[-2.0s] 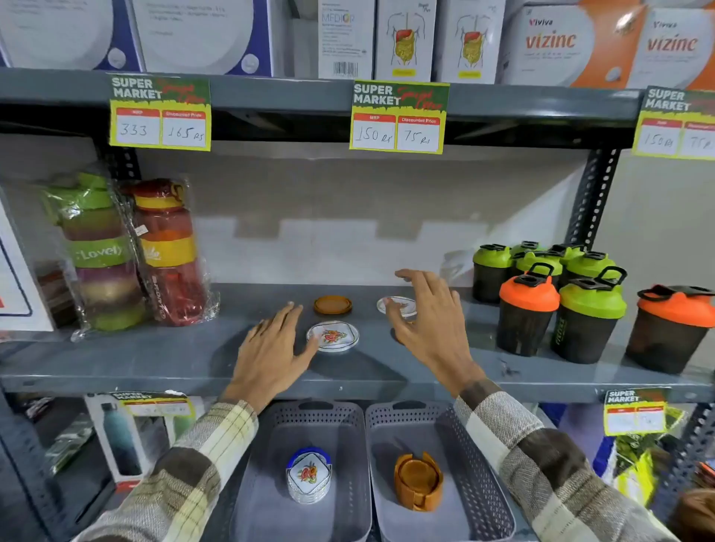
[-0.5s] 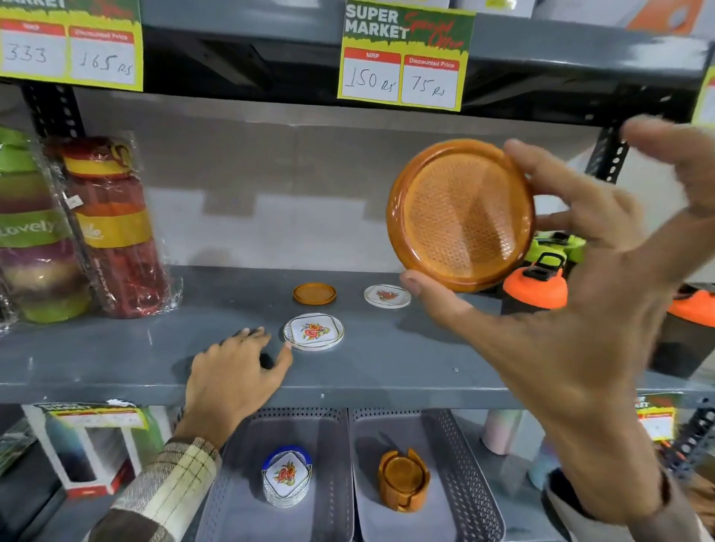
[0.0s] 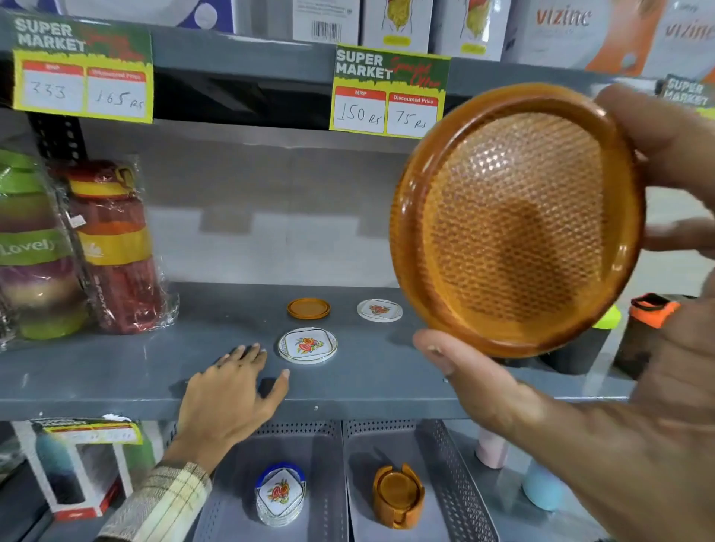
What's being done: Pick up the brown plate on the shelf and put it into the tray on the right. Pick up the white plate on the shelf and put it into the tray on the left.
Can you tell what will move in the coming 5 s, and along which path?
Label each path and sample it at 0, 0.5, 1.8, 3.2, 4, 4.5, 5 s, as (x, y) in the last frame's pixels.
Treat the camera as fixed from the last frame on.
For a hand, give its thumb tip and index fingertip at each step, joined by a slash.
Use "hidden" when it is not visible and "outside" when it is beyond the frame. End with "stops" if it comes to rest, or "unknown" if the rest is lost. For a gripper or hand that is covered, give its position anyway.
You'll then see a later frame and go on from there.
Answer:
brown round plate: hidden (400, 375) (395, 483) stops
white floral plate: (307, 345) (307, 345) (307, 345) (306, 345) (318, 274) (389, 234) (274, 415)
left hand: (283, 377)/(261, 368) (281, 375)/(261, 362) (279, 371)/(262, 356) (273, 375)/(258, 343) (272, 371)/(259, 337) (263, 375)/(244, 356) (260, 370)/(246, 336)

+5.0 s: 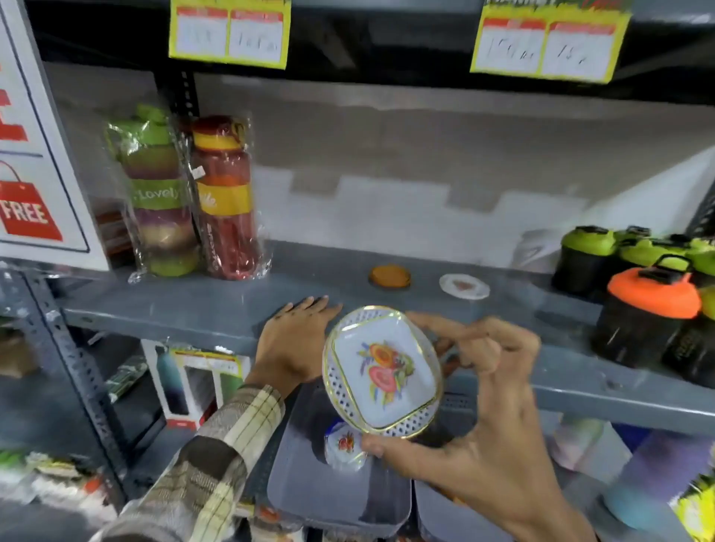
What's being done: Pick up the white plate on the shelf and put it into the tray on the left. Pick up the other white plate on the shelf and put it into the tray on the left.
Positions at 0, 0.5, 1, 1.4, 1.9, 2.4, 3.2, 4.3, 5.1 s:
white floral plate: (382, 372) (364, 447) (349, 438) (343, 443) (343, 457) (343, 445) (347, 440) stops
white floral plate: (464, 286) (464, 286) (464, 286) (464, 286) (464, 286) (464, 286) (464, 286) (461, 287) (457, 268)
right hand: (362, 462)/(423, 334) (349, 474)/(387, 432) (334, 457)/(367, 426) (329, 460)/(360, 426) (330, 475)/(346, 439) (332, 462)/(350, 422) (323, 459)/(343, 415) (447, 295)/(485, 263) (442, 281)/(491, 255)

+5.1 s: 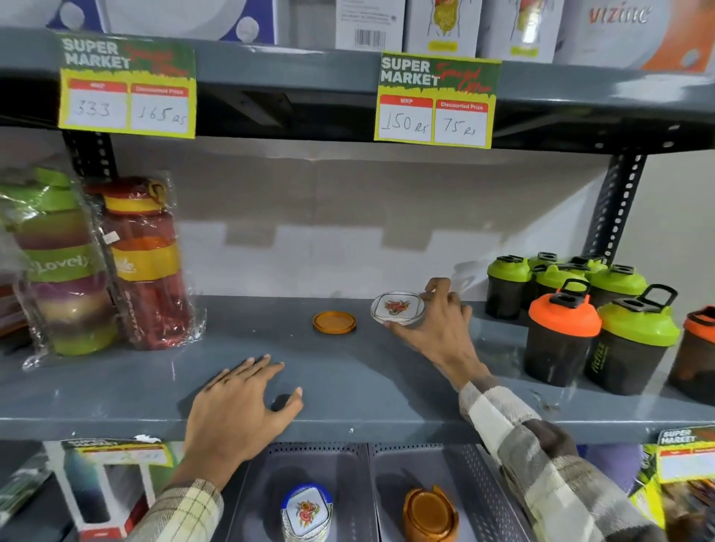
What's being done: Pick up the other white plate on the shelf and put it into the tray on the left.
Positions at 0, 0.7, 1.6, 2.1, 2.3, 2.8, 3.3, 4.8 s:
white floral plate: (398, 307) (378, 321) outside (301, 527) (301, 524) (300, 524) (300, 521) (297, 515)
right hand: (383, 324)/(426, 293) (369, 391)/(483, 302) outside/(338, 520) outside/(322, 506) outside/(314, 504) outside/(310, 487) outside/(301, 470) (285, 538)/(295, 489)

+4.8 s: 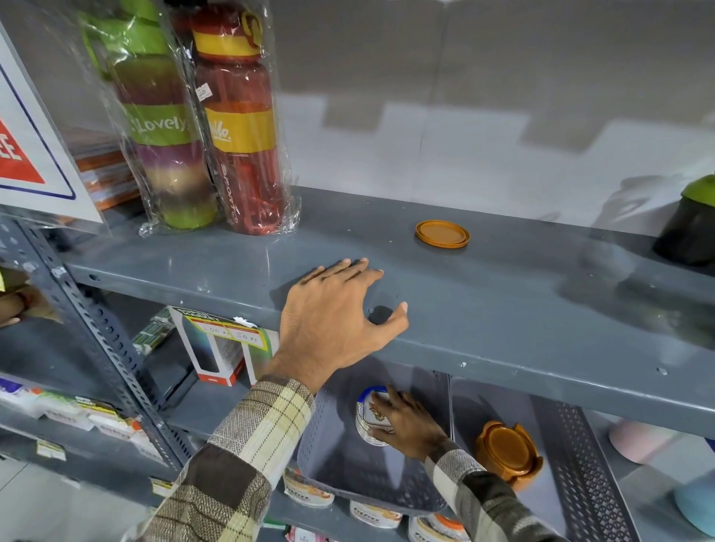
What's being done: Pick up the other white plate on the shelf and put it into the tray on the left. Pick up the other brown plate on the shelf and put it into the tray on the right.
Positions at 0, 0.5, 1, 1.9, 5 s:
brown round plate: (442, 234) (442, 234) (442, 234) (442, 234) (652, 505)
right hand: (363, 432)/(373, 389) (373, 432)/(380, 382) (497, 425)/(548, 320) (459, 239)/(488, 193) outside/(653, 463)

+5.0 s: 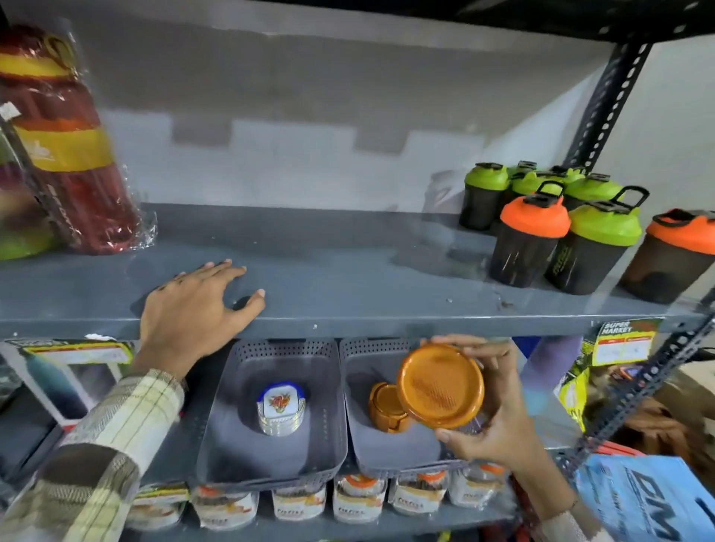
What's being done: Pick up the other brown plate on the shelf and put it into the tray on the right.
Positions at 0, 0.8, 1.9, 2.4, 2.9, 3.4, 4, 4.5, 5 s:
brown round plate: (440, 386) (399, 395) (392, 396) (385, 394) (383, 393) (380, 393) (345, 383) stops
right hand: (417, 430)/(446, 361) (388, 413)/(410, 383) (373, 415)/(403, 375) (374, 424)/(380, 379) (381, 426)/(373, 379) (394, 429)/(383, 382) (312, 405)/(309, 347) (279, 445)/(257, 389) (278, 440)/(259, 396)

